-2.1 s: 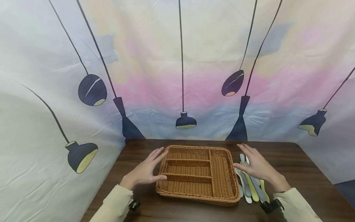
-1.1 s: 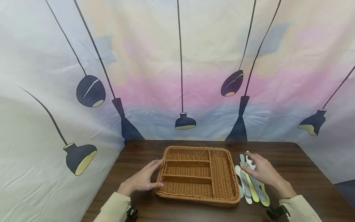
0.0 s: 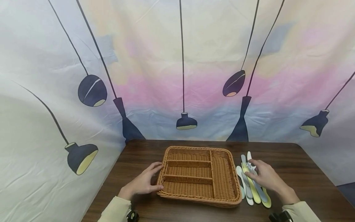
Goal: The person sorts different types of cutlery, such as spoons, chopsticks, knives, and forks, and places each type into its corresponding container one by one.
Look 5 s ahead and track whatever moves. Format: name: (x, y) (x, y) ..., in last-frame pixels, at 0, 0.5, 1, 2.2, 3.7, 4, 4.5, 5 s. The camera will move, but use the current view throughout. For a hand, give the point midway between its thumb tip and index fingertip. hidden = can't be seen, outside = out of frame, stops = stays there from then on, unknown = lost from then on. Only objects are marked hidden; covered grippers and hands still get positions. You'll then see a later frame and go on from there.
yellow plastic fork: (251, 183) (251, 183) (251, 183) (256, 180) (248, 170) (245, 167) (235, 163) (226, 161)
right hand: (243, 168) (243, 170) (245, 173) (249, 176) (241, 166) (237, 164) (228, 160) (220, 159)

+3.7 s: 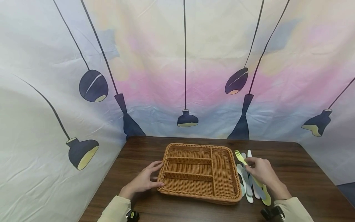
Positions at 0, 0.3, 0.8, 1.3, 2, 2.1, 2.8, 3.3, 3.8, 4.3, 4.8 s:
yellow plastic fork: (248, 168) (246, 165) (236, 161) (227, 159) (214, 159) (212, 159) (203, 162) (195, 166) (192, 171) (190, 174) (191, 187)
right hand: (241, 164) (238, 162) (229, 158) (220, 157) (207, 158) (205, 158) (195, 161) (189, 165) (183, 172) stops

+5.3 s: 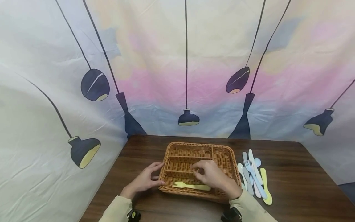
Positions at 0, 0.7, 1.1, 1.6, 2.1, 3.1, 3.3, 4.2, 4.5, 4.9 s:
right hand: (188, 171) (204, 164) (213, 160) (224, 158) (232, 159) (244, 165) (245, 165) (249, 171) (250, 173) (249, 174)

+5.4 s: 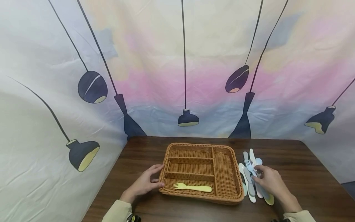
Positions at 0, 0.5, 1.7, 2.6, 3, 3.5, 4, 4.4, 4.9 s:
light blue plastic fork: (257, 178) (257, 178) (258, 176) (251, 169) (247, 167) (239, 164) (230, 162) (224, 163) (216, 165)
right hand: (250, 174) (250, 176) (252, 175) (245, 167) (240, 165) (233, 162) (223, 161) (218, 162) (209, 164)

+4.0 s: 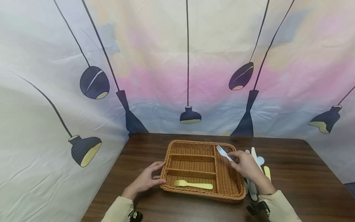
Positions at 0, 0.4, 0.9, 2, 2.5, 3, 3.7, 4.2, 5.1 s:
light blue plastic fork: (232, 161) (226, 161) (217, 163) (201, 167) (195, 170) (193, 172) (189, 180) stops
right hand: (225, 159) (220, 160) (211, 162) (193, 168) (188, 170) (186, 172) (186, 172) (189, 170) (207, 162)

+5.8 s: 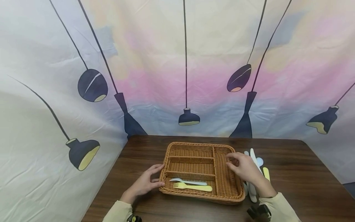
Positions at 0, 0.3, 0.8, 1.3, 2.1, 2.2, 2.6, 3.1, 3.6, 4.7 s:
right hand: (222, 161) (228, 161) (235, 163) (238, 164) (241, 167) (242, 168) (244, 170) (249, 172) (251, 174) (251, 174)

